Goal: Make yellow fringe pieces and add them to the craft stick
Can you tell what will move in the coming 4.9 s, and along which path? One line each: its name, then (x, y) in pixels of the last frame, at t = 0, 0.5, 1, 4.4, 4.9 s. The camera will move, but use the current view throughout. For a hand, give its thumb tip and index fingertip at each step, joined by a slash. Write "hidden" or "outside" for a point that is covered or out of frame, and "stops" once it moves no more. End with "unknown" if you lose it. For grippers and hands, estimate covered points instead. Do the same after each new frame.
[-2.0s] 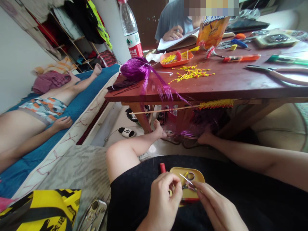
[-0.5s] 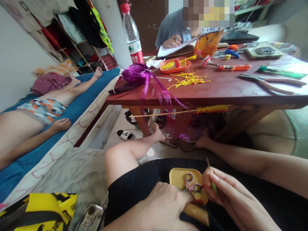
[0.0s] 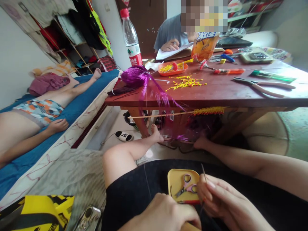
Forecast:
green-handled needle tool: (205, 180) (191, 224) outside (263, 184) (203, 173)
wooden spool of red thread: (190, 227) outside outside hidden (161, 174)
small yellow fringe piece on wire: (202, 207) outside outside hidden (199, 188)
left hand: outside outside outside (163, 173)/(163, 167) (194, 192)/(198, 201)
right hand: (208, 184)/(212, 209) (194, 222)/outside (189, 226)/outside (244, 168)/(242, 182) (204, 174)/(203, 185)

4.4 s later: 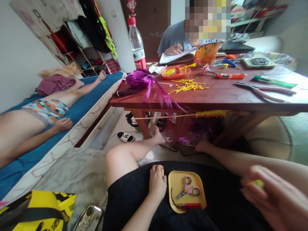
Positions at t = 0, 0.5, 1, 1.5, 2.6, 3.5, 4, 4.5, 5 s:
pink-handled scissors: (188, 189) (188, 189) (188, 189) (184, 189) (193, 210) (193, 210) (190, 208) (203, 190) (188, 185)
green-handled needle tool: (258, 184) hidden (186, 203) (190, 200) stops
red lighter: (191, 206) (191, 206) (191, 206) (191, 206) (191, 206) (191, 206) (191, 206) (191, 206) (196, 202)
small yellow fringe piece on wire: hidden (199, 189) (171, 186) (169, 182) (178, 187) (181, 191) (179, 192) hidden hidden
left hand: (164, 174)/(164, 168) (194, 193)/(198, 203) (163, 176)/(160, 181) (167, 176)/(165, 185) (174, 183)/(171, 194) (178, 189)/(173, 197) (177, 188)/(176, 194) (173, 183)/(170, 191) (173, 184)/(170, 195)
right hand: (243, 170)/(241, 184) (204, 175)/(203, 186) (192, 199)/(186, 201) (196, 195)/(189, 195) (191, 223)/(194, 220) (190, 219)/(190, 219) (188, 210)/(184, 215) (203, 200)/(207, 203) (193, 202)/(189, 207)

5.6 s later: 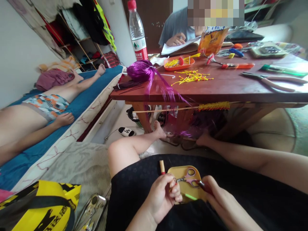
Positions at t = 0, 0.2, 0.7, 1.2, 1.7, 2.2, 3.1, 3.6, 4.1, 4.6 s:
red lighter: (203, 185) (192, 180) (187, 183) (185, 183) (185, 184) (184, 186) (184, 185) (182, 186) (192, 183) hidden
small yellow fringe piece on wire: hidden hidden (178, 182) (180, 182) (180, 182) (180, 183) (180, 182) (179, 183) (177, 186) (180, 172)
right hand: (203, 189)/(194, 185) (198, 182)/(189, 179) (188, 174)/(187, 190) (188, 176)/(186, 194) (186, 176)/(186, 195) (186, 177)/(185, 195) (188, 177)/(185, 193) (187, 187)/(178, 185) (192, 173)/(183, 187) (198, 191)/(186, 185)

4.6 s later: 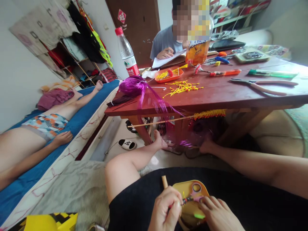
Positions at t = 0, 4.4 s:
left hand: (178, 200)/(182, 219) (162, 152)/(159, 150)

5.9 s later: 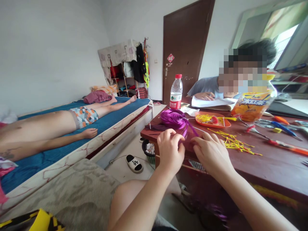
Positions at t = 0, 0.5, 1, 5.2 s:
left hand: (179, 144)/(184, 141) (180, 144)/(183, 142) (181, 145)/(183, 144) (175, 127)/(173, 127)

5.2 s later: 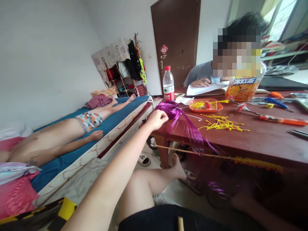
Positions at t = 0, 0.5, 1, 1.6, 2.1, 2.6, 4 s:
thin dark wire: hidden (182, 212) outside outside outside outside outside
left hand: (167, 117)/(166, 118) (188, 196)/(186, 194) outside outside outside outside outside

